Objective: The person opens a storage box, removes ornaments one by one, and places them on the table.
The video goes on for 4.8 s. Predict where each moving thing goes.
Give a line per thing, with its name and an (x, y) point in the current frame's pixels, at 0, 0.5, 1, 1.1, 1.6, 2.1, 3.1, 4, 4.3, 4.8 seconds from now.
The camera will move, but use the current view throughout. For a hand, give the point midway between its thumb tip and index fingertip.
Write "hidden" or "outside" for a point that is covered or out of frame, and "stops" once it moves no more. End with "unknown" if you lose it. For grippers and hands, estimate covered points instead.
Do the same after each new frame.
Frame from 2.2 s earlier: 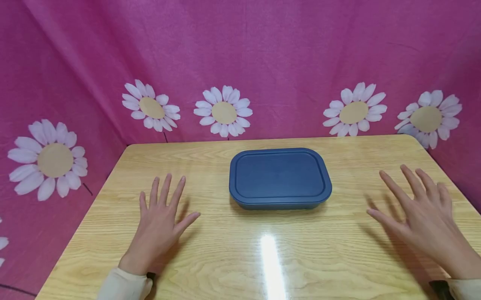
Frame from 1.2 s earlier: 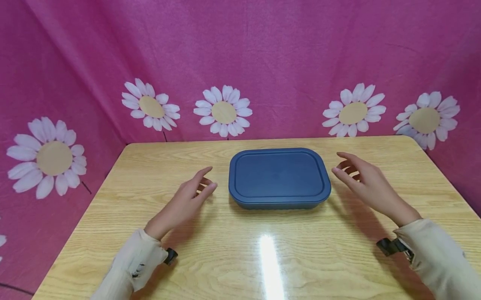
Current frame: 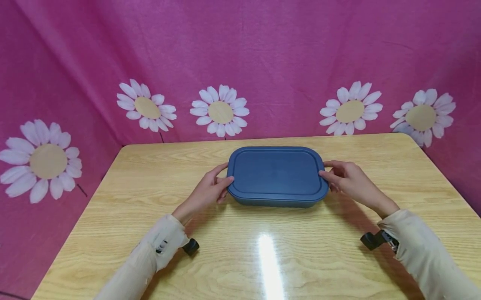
blue plastic box lid: (277, 173) (278, 171) (277, 166) (277, 166) (280, 179) (284, 201) (281, 242) (279, 250) stops
left hand: (237, 169) (237, 168) (235, 163) (234, 164) (234, 177) (234, 197) (235, 238) (233, 241) stops
right hand: (318, 168) (318, 163) (321, 159) (321, 160) (326, 175) (333, 195) (332, 237) (325, 239) (326, 238) (327, 236)

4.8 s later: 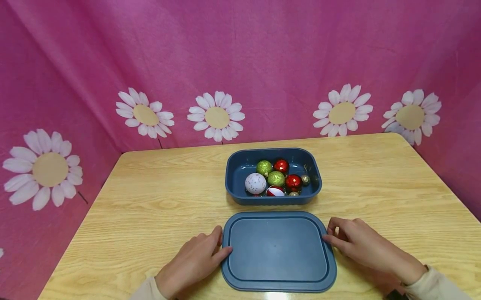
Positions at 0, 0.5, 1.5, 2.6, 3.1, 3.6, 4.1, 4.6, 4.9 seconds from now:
shiny red ball ornament: (293, 182) (293, 182) (293, 182) (292, 182) (292, 181) (294, 178) (300, 175) (315, 166) (327, 163)
left hand: (231, 243) (223, 210) (235, 181) stops
right hand: (323, 234) (327, 206) (297, 176) (290, 180) (291, 179) (292, 177) (297, 174) (313, 168) (325, 164)

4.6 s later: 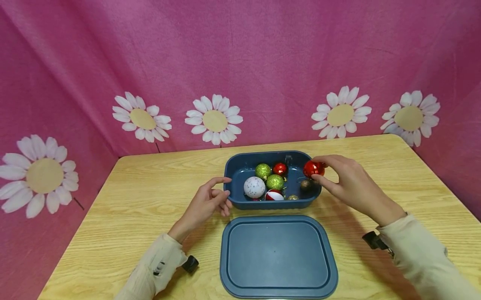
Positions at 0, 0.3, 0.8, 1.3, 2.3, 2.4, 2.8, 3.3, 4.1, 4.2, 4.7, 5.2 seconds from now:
shiny red ball ornament: (314, 169) (326, 165) (341, 164) (345, 171) (345, 176) stops
right hand: (312, 171) (324, 166) (338, 164) (342, 169) (342, 171) (342, 171) (344, 168) (331, 166) (301, 167) (297, 168) (279, 175) (274, 180)

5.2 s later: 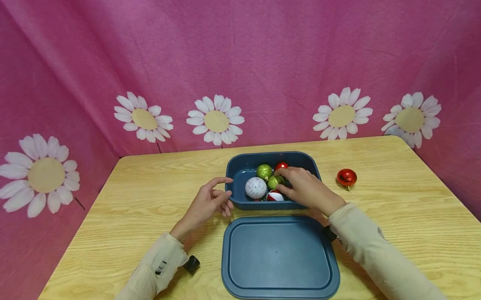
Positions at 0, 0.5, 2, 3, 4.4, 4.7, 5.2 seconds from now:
green glitter ball ornament: (276, 183) (276, 183) (284, 175) (304, 173) (335, 178) (336, 181) (338, 185)
right hand: (276, 181) (277, 181) (283, 173) (303, 172) (334, 177) stops

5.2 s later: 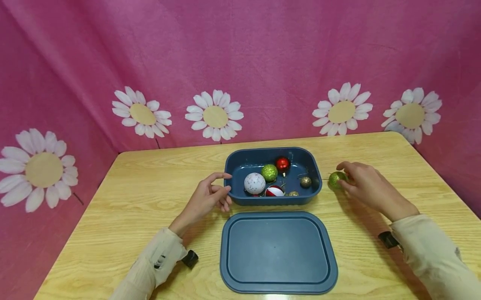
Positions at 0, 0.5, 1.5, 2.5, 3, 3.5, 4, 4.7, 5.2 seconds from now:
right hand: (336, 175) (340, 170) (319, 161) (299, 172) (299, 177) (299, 181) (300, 183) (299, 177) (300, 174)

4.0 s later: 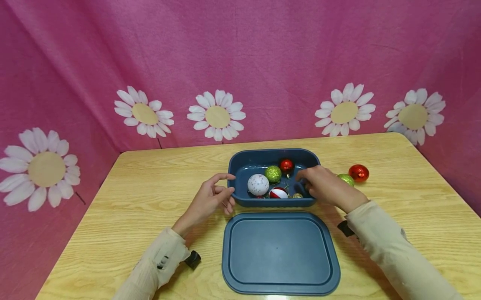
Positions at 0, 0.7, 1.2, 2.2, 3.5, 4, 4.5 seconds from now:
small gold ball ornament: (308, 184) (306, 180) (309, 175) (333, 172) (364, 183) (362, 187) (360, 189)
right hand: (302, 184) (301, 178) (302, 175) (324, 170) (356, 184) (353, 186) (356, 183)

